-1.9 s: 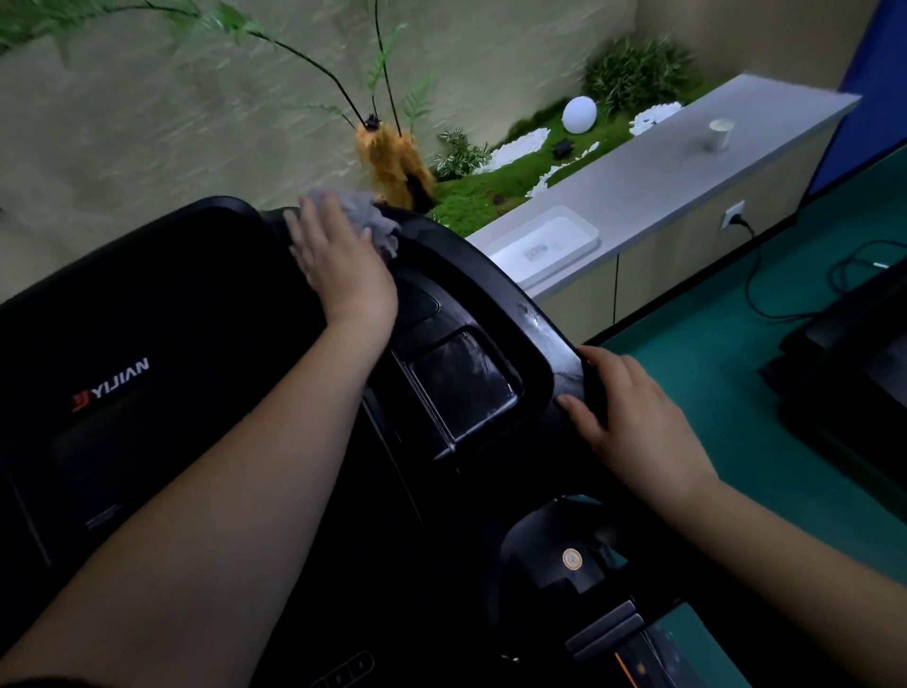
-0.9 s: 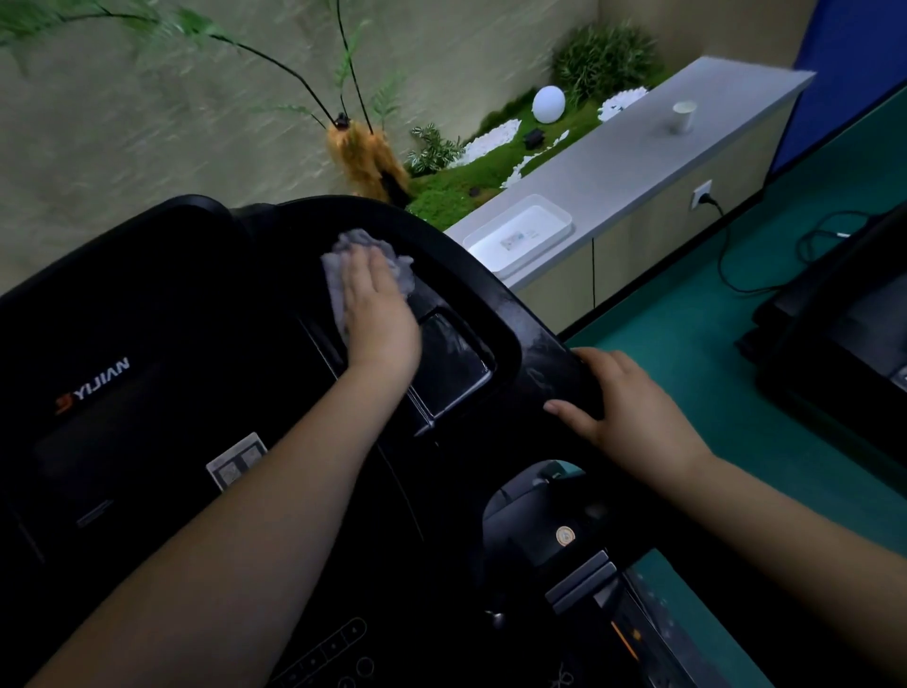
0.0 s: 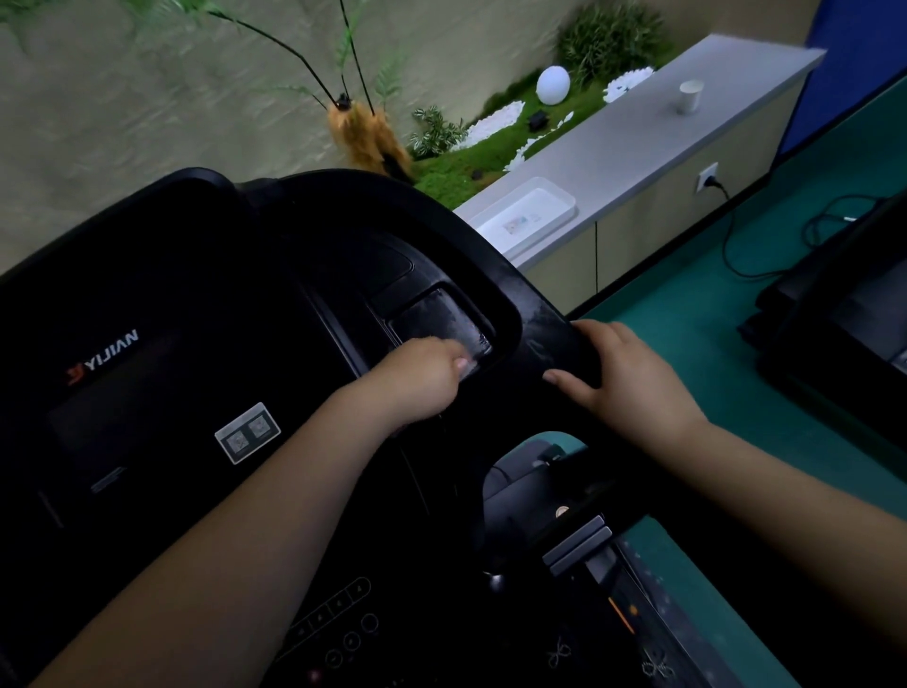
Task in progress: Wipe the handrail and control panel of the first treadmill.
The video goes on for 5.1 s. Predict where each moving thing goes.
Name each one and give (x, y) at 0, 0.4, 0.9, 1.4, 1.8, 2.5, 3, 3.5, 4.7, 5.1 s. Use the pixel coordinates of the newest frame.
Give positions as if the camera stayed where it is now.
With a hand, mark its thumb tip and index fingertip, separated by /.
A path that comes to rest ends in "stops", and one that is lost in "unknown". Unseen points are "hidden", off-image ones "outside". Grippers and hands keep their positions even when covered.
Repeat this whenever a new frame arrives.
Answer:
grey cleaning cloth: (465, 366) (484, 344) (457, 353) (460, 354) (481, 344) (409, 388) (418, 351) (435, 380) (444, 427) (403, 314)
left hand: (459, 357)/(465, 360) (485, 338)/(485, 312) (448, 374)/(456, 341) (447, 364)/(454, 346) (476, 370)/(489, 342) (409, 404)/(433, 364) (404, 379)/(412, 354) (411, 392)/(436, 378) (425, 440)/(452, 434) (389, 338)/(410, 306)

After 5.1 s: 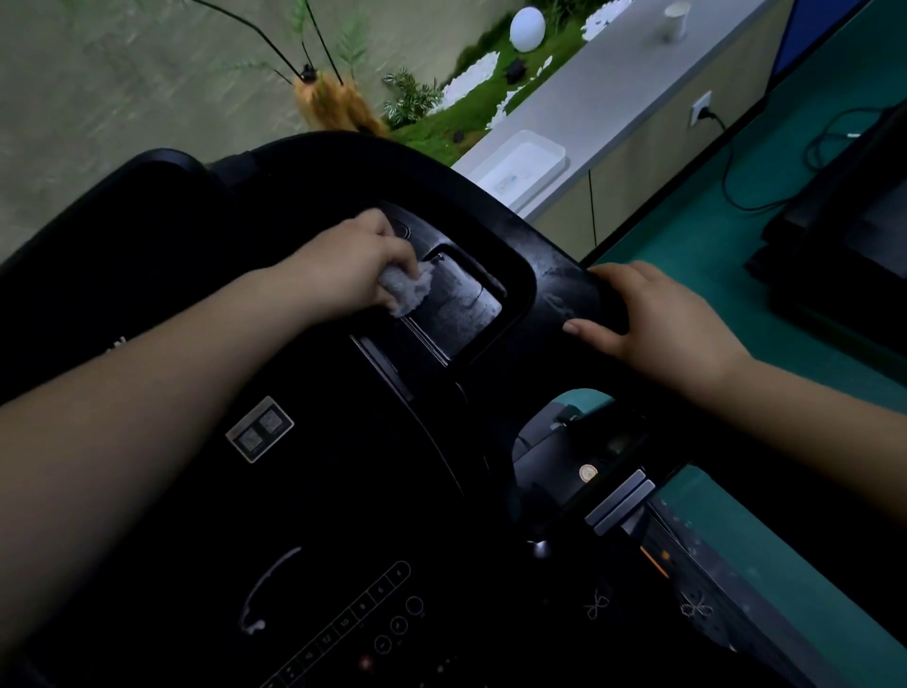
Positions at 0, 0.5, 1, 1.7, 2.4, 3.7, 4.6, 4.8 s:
grey cleaning cloth: (405, 285) (404, 349) (367, 276) (435, 276) (423, 253) (372, 150) (484, 307) (437, 461)
left hand: (394, 312)/(412, 275) (400, 354)/(401, 348) (331, 293)/(370, 285) (424, 277)/(437, 258) (410, 266)/(420, 249) (345, 183)/(363, 127) (464, 330)/(482, 273) (436, 499)/(430, 433)
right hand: (565, 323)/(588, 269) (566, 323)/(589, 267) (565, 322)/(587, 269) (565, 322)/(588, 271) (564, 322)/(587, 273) (565, 323)/(587, 275) (567, 324)/(589, 273) (583, 343)/(599, 275)

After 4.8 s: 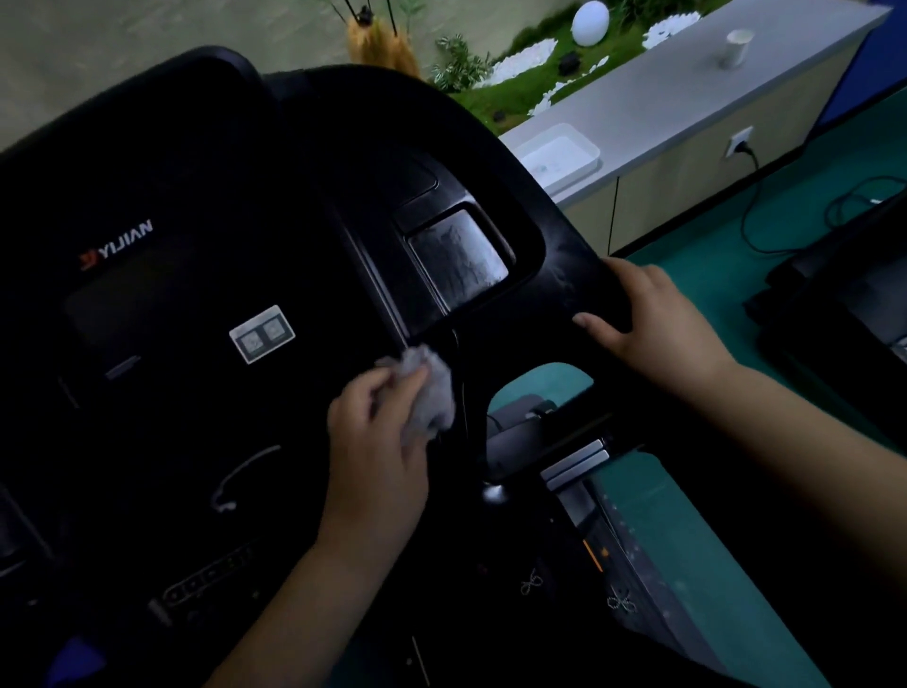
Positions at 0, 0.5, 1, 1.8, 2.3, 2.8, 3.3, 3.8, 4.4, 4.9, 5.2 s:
grey cleaning cloth: (422, 389) (518, 455) (257, 600) (284, 597) (421, 553) (238, 680) (248, 630) (203, 480) (150, 496) (179, 491) (314, 411)
left hand: (414, 422)/(421, 362) (521, 508)/(525, 443) (270, 654)/(241, 598) (308, 642)/(274, 585) (432, 592)/(428, 533) (291, 646)/(248, 644) (257, 636)/(231, 622) (239, 477)/(209, 450) (180, 497)/(155, 479) (214, 498)/(199, 466) (350, 429)/(328, 393)
right hand: (576, 316)/(604, 259) (609, 357)/(631, 288) (533, 442)/(523, 393) (444, 507)/(489, 434) (464, 504)/(490, 427) (464, 504)/(491, 428) (450, 506)/(488, 431) (448, 513)/(492, 432) (436, 515)/(495, 437) (435, 514)/(492, 434) (435, 516)/(489, 434)

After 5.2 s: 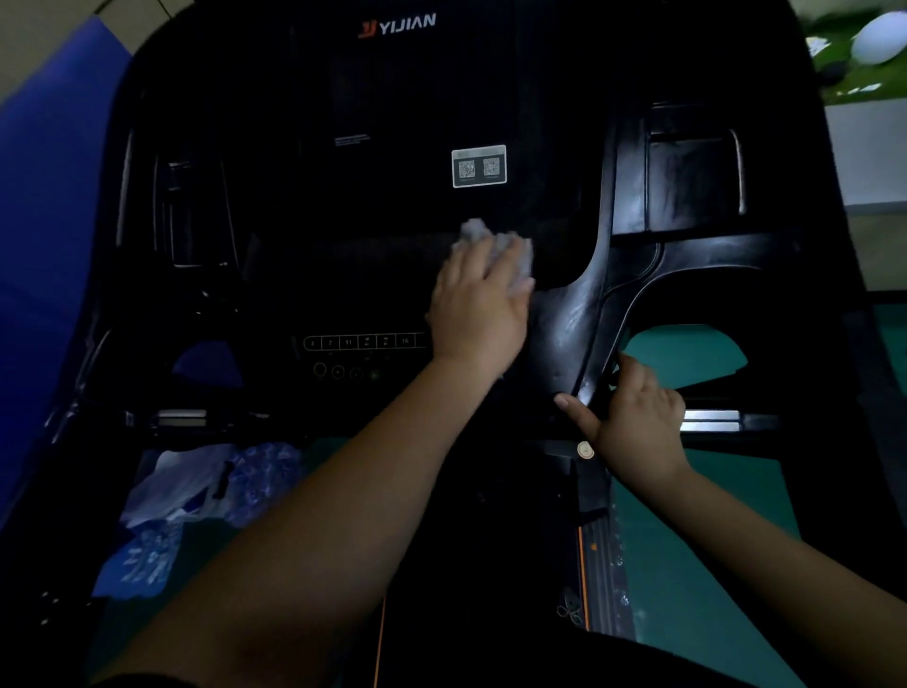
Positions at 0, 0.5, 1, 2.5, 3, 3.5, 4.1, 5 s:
grey cleaning cloth: (495, 254) (237, 331) (220, 396) (312, 434) (306, 429) (260, 394) (241, 312) (177, 276)
left hand: (519, 284)/(510, 246) (238, 335)/(235, 318) (224, 402)/(226, 384) (309, 422)/(285, 431) (313, 413)/(278, 429) (291, 398)/(260, 367) (270, 331)/(239, 288) (204, 297)/(194, 262)
right hand: (555, 393)/(621, 360) (496, 383)/(500, 341) (351, 363)/(348, 308) (349, 360)/(348, 304) (348, 361)/(346, 305) (349, 361)/(347, 306) (322, 334)/(328, 287) (328, 334)/(333, 289)

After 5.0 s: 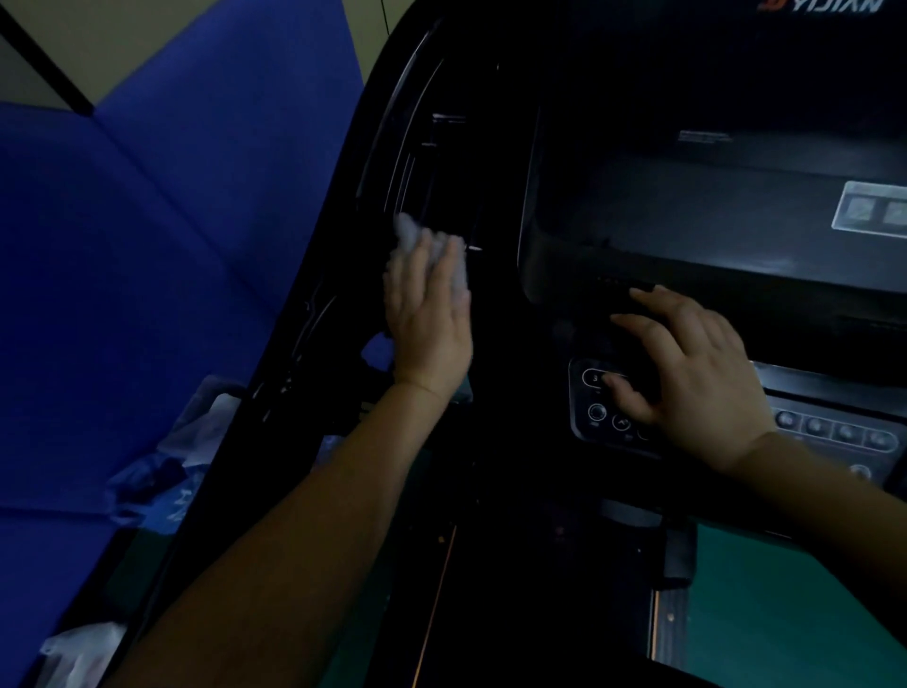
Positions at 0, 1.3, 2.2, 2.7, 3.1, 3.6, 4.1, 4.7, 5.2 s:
grey cleaning cloth: (431, 254) (341, 255) (286, 343) (308, 302) (307, 295) (382, 90) (487, 53) (477, 61) outside
left hand: (458, 286)/(452, 240) (380, 248)/(378, 230) (305, 373)/(270, 319) (325, 325)/(295, 275) (323, 315)/(293, 272) (396, 118)/(366, 52) (489, 85)/(510, 43) (467, 86)/(481, 47) (452, 11)/outside
right hand: (611, 371)/(626, 317) (611, 369)/(626, 315) (612, 369)/(625, 316) (609, 374)/(622, 319) (547, 301)/(560, 251) (512, 271)/(536, 210) stops

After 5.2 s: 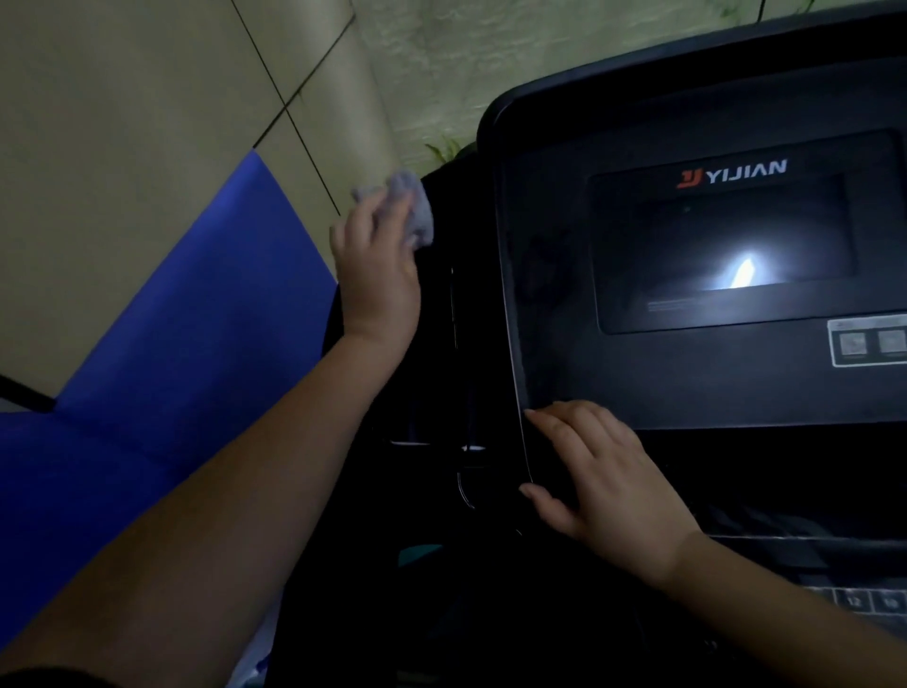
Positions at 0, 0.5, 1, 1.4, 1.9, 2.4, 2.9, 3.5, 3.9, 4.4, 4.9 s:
grey cleaning cloth: (401, 210) (401, 209) (449, 276) (476, 415) (467, 441) (403, 348) (449, 437) (462, 445) (348, 367) (385, 388) (456, 442)
left hand: (398, 244)/(405, 198) (402, 233)/(402, 184) (444, 314)/(462, 276) (480, 426)/(487, 404) (465, 435)/(475, 434) (403, 378)/(409, 344) (445, 432)/(452, 433) (448, 440)/(466, 444) (340, 407)/(360, 373) (370, 411)/(378, 407) (450, 450)/(466, 441)

